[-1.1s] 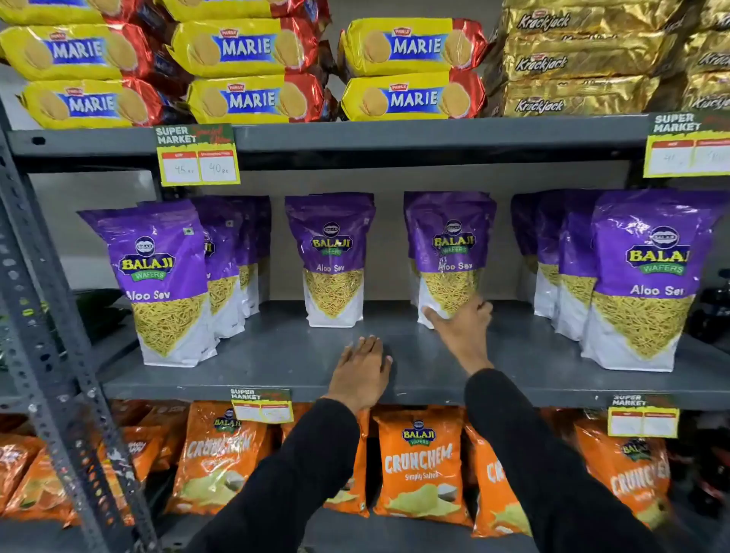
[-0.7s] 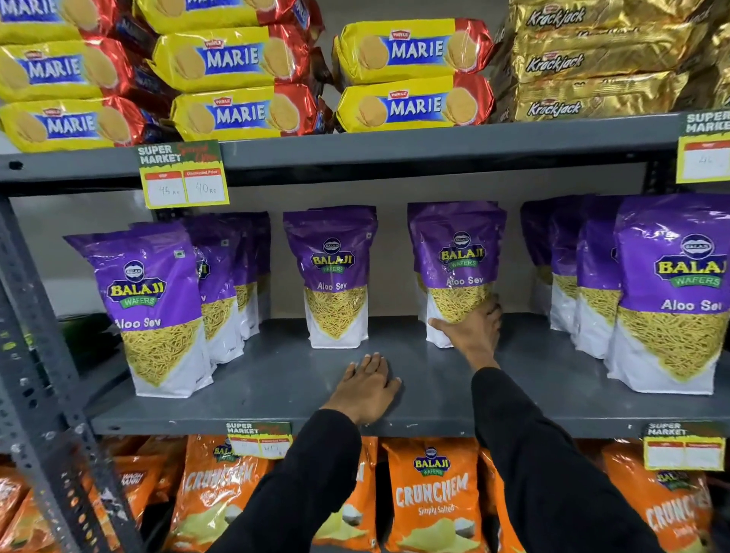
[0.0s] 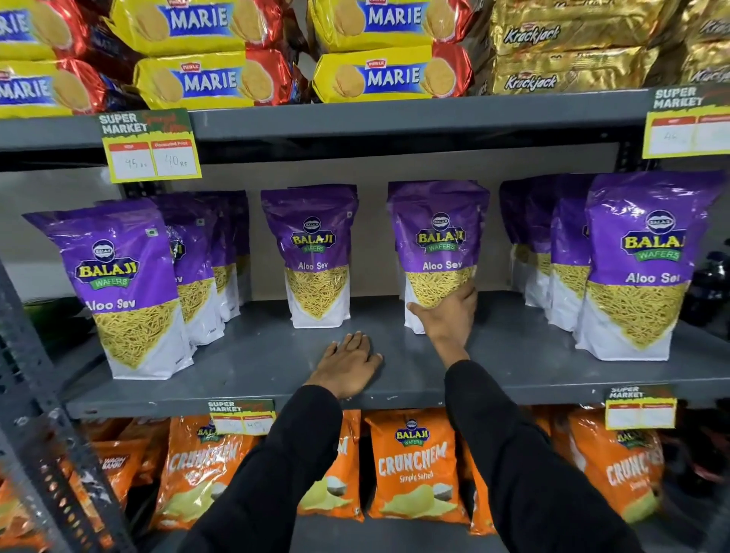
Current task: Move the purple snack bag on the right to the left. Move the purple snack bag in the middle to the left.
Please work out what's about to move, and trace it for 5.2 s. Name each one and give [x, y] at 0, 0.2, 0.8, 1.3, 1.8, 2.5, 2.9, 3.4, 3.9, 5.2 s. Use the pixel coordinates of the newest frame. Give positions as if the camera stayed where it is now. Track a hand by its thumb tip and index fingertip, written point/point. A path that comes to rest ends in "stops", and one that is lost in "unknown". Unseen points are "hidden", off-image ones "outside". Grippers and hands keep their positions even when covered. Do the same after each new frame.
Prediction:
purple Balaji Aloo Sev bag: [440, 261] [443, 266] [460, 275] stops
purple Balaji Aloo Sev bag: [314, 259] [314, 259] [314, 259] [314, 259] [314, 259] [314, 259] [314, 259] [315, 258] [312, 268] [294, 292]
left hand: [377, 354]/[367, 334] [375, 353]/[365, 335] [373, 355]/[366, 338] [373, 354]/[366, 341] [374, 354]/[366, 341] [336, 365]/[330, 341] [252, 351]/[254, 337] [250, 355]/[252, 337] [250, 357]/[252, 338] [251, 362]/[254, 347]
right hand: [407, 306]/[471, 286] [409, 314]/[478, 289] [420, 334]/[503, 308] [418, 333]/[498, 312] [417, 332]/[498, 312] [393, 369]/[420, 339] [286, 314]/[341, 290] [281, 305]/[350, 281] [274, 320]/[343, 293] [253, 360]/[347, 325]

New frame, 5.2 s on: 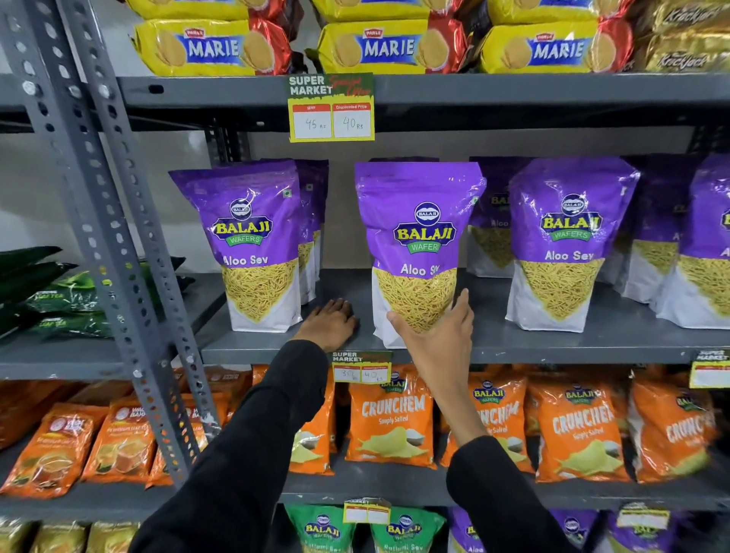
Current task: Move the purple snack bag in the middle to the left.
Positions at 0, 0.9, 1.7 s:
right hand: [388, 313]/[465, 287] [381, 305]/[444, 278] [380, 301]/[446, 275]

